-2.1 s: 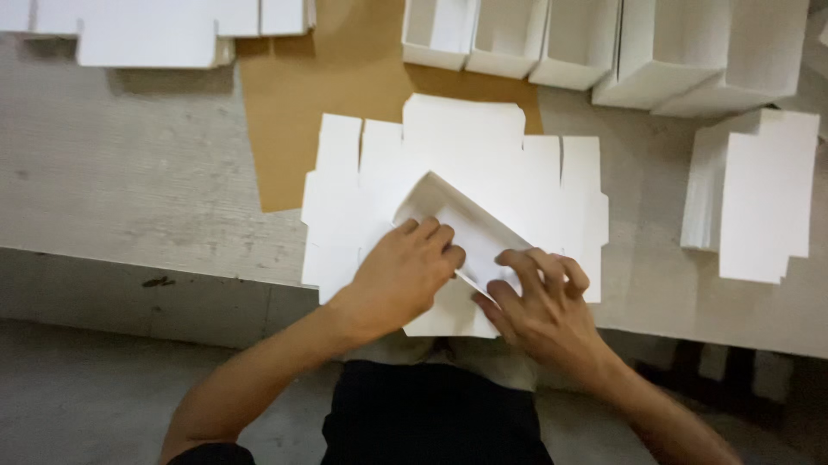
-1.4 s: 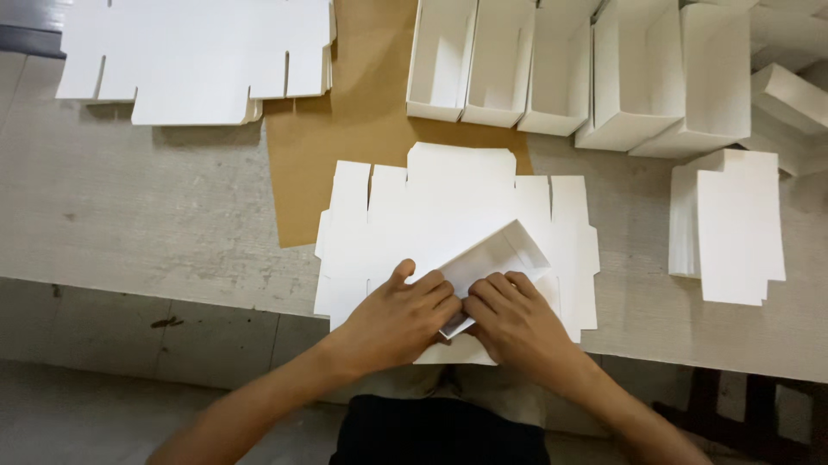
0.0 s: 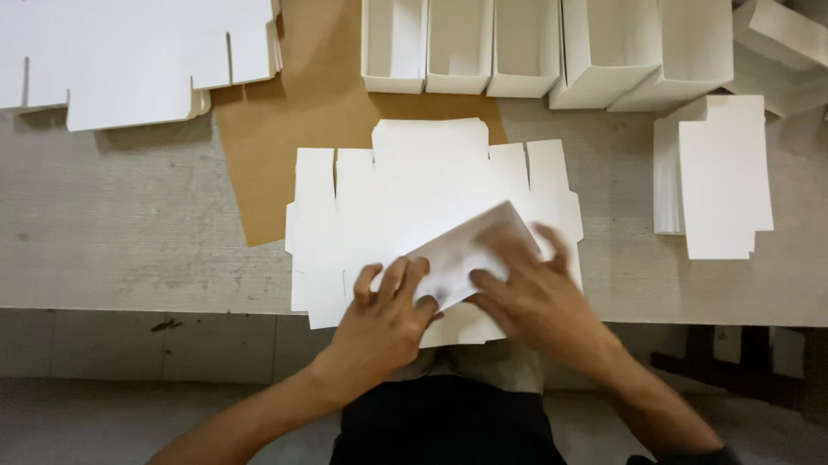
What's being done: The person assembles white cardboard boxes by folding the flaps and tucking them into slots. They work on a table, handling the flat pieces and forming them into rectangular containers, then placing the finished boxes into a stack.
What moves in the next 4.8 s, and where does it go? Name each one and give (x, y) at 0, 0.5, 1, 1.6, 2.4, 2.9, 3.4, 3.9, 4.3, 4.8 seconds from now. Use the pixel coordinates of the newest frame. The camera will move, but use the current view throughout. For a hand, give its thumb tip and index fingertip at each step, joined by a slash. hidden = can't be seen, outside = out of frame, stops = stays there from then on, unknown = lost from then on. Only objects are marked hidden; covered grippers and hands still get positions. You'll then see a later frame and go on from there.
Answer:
white cardboard box: (463, 258) (452, 226) (509, 267) (523, 267) (515, 262) (515, 271) (513, 271) (490, 262) (533, 47) (524, 40)
white cardboard insert card: (718, 189) (718, 189) (743, 188) (586, 279) (504, 269) (505, 276) (502, 273) (488, 264) (535, 52) hidden
left hand: (426, 303)/(422, 306) (408, 267)/(426, 266) (457, 302)/(468, 302) (478, 206)/(489, 191) (479, 197)/(493, 204) (474, 212)/(473, 209) (473, 212)/(472, 213) (465, 197)/(455, 193) (440, 350)/(453, 267) (418, 344)/(442, 310)
right hand: (472, 300)/(476, 282) (560, 308)/(581, 272) (748, 238)/(736, 245) (599, 342)/(594, 335) (511, 324)/(488, 293) (473, 341)/(486, 301) (515, 348)/(501, 329) (525, 336)/(484, 321) (536, 127)/(526, 135) (499, 171)/(503, 89)

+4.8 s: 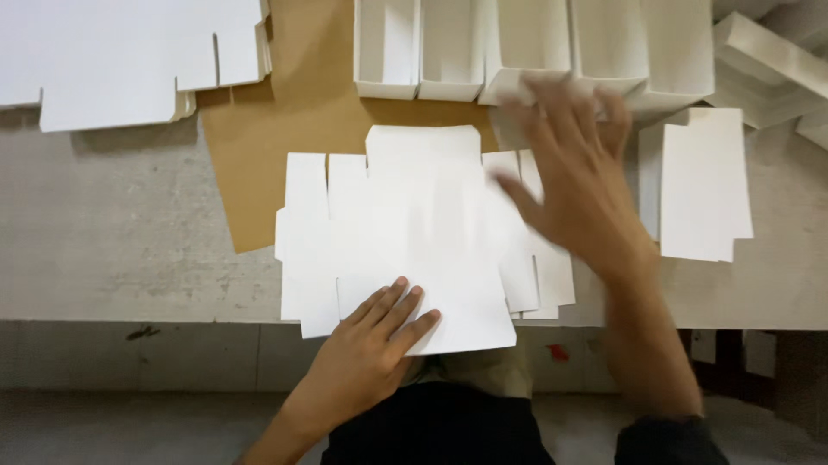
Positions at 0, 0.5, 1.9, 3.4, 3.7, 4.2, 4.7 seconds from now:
white die-cut cardboard box blank: (424, 239) (438, 242) (438, 231) (442, 228) (433, 218) stops
left hand: (410, 350)/(435, 315) (386, 333)/(423, 302) (412, 261)/(395, 242) (388, 323)/(398, 290) (420, 295)/(397, 292) (417, 283)/(411, 235) (416, 281)/(426, 241)
right hand: (493, 176)/(499, 94) (525, 294)/(481, 263) (418, 268)/(429, 237) (524, 306)/(491, 290) (486, 286)/(498, 287) (428, 290)/(439, 236) (492, 281)/(511, 212)

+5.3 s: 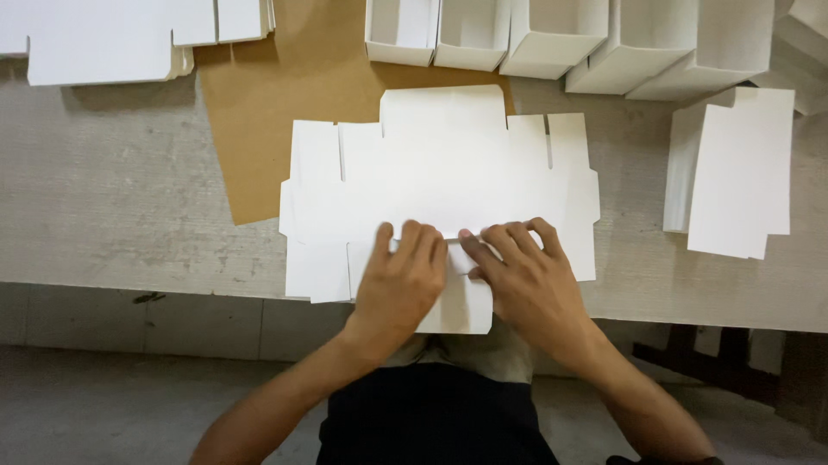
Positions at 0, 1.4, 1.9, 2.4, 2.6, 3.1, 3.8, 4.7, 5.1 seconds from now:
white die-cut cardboard box blank: (444, 200) (453, 242) (435, 221) (427, 203) (428, 204) (420, 206) (433, 205) stops
left hand: (434, 247)/(431, 245) (367, 202)/(367, 166) (427, 388)/(427, 246) (420, 277)/(409, 234) (411, 279)/(410, 219) (418, 292)/(394, 211) (433, 296)/(420, 275) (430, 290)/(426, 280) (424, 303)/(425, 278)
right hand: (468, 272)/(466, 242) (544, 318)/(522, 301) (506, 335)/(477, 302) (450, 245)/(461, 194) (414, 291)/(431, 217) (449, 290)/(476, 191) (459, 297)/(465, 258) (450, 317)/(444, 275) (456, 303)/(446, 277)

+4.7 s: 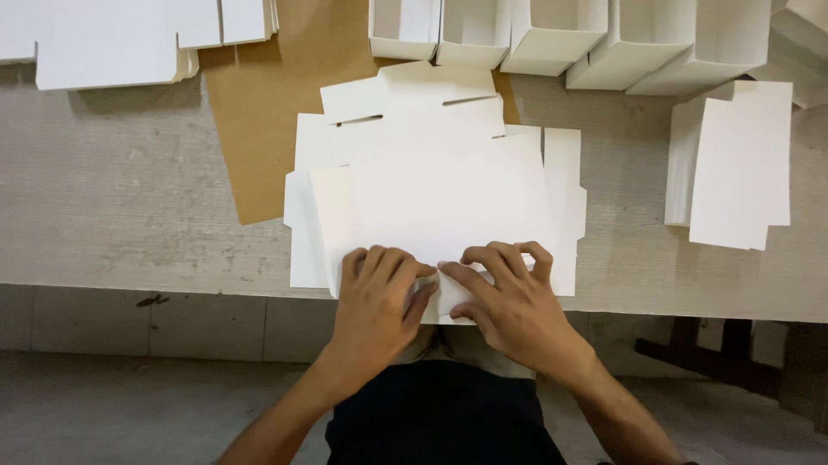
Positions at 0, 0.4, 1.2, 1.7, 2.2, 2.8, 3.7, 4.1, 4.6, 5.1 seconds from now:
white die-cut cardboard box blank: (435, 201) (429, 203) (439, 306) (444, 236) (442, 228) (440, 207) (450, 198) stops
left hand: (433, 286)/(429, 277) (427, 300)/(428, 275) (315, 407)/(327, 412) (390, 339)/(382, 247) (376, 277)/(391, 260) (409, 244)/(389, 192) (399, 255)/(405, 243) (410, 281)/(403, 266) (422, 248)/(429, 215) (425, 250)/(434, 212)
right hand: (453, 313)/(446, 272) (459, 299)/(448, 274) (538, 272)/(542, 260) (533, 288)/(511, 290) (511, 283)/(490, 256) (469, 239)/(487, 205) (509, 257)/(504, 259) (514, 271)/(503, 269) (439, 261)/(466, 207) (488, 256)/(507, 185)

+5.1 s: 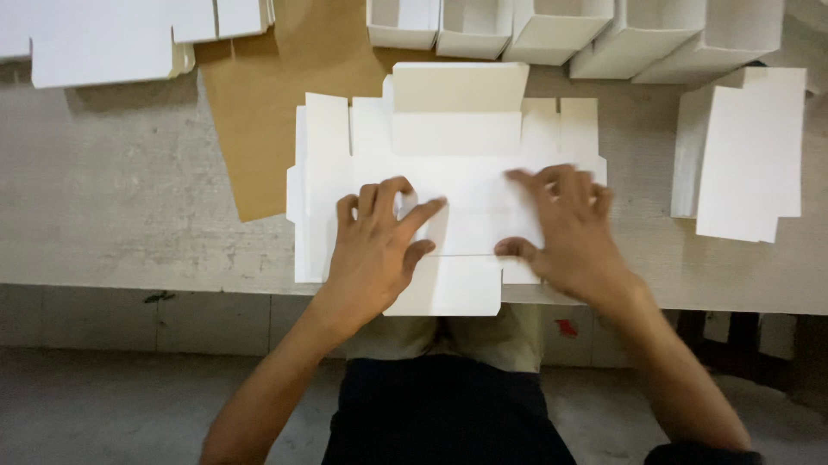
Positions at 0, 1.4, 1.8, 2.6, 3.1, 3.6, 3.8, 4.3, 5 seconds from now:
white die-cut cardboard box blank: (455, 187) (446, 211) (411, 236) (450, 192) (445, 183) (446, 181) (463, 173) (461, 164) (461, 159)
left hand: (427, 245)/(436, 206) (375, 290)/(424, 284) (348, 305)/(339, 330) (421, 336)/(442, 256) (429, 244)/(425, 199) (431, 251)/(410, 169) (420, 225)/(421, 226) (431, 270)/(424, 246) (443, 248)/(440, 201)
right hand: (492, 251)/(511, 178) (594, 250)/(572, 207) (557, 284)/(566, 290) (548, 306)/(505, 276) (476, 214)/(484, 171) (472, 257)/(493, 156) (470, 249)/(470, 183) (469, 272)/(464, 236) (449, 255)/(467, 182)

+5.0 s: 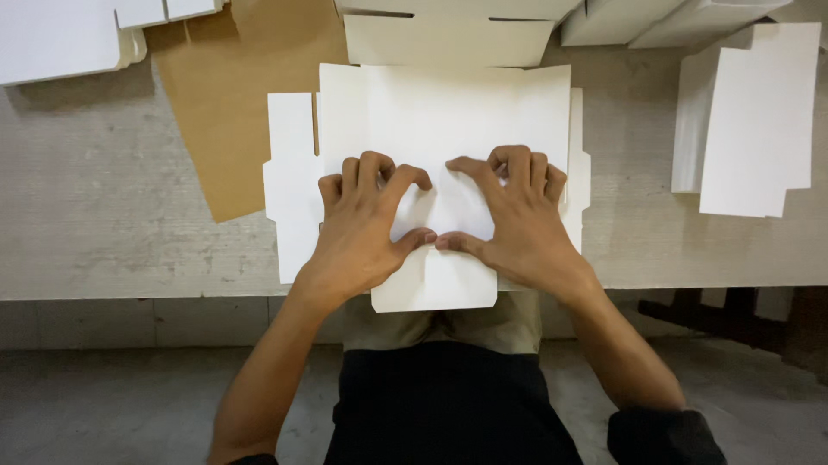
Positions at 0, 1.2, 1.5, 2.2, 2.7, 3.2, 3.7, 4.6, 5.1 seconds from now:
white die-cut cardboard box blank: (445, 142) (441, 137) (439, 137) (427, 176) (444, 213) (448, 210) (456, 211) stops
left hand: (431, 239)/(425, 188) (423, 239)/(431, 215) (429, 256)/(427, 213) (405, 260)/(422, 260) (354, 257)/(382, 288) (371, 205)/(379, 235) (374, 267)/(389, 244) (405, 263)/(404, 247) (409, 296)/(430, 247)
right hand: (437, 246)/(453, 166) (452, 245)/(451, 215) (438, 257)/(446, 210) (454, 268)/(450, 267) (586, 177)/(573, 199) (556, 228)/(486, 230) (549, 219)/(510, 220) (515, 235)/(500, 220) (530, 300)/(499, 245)

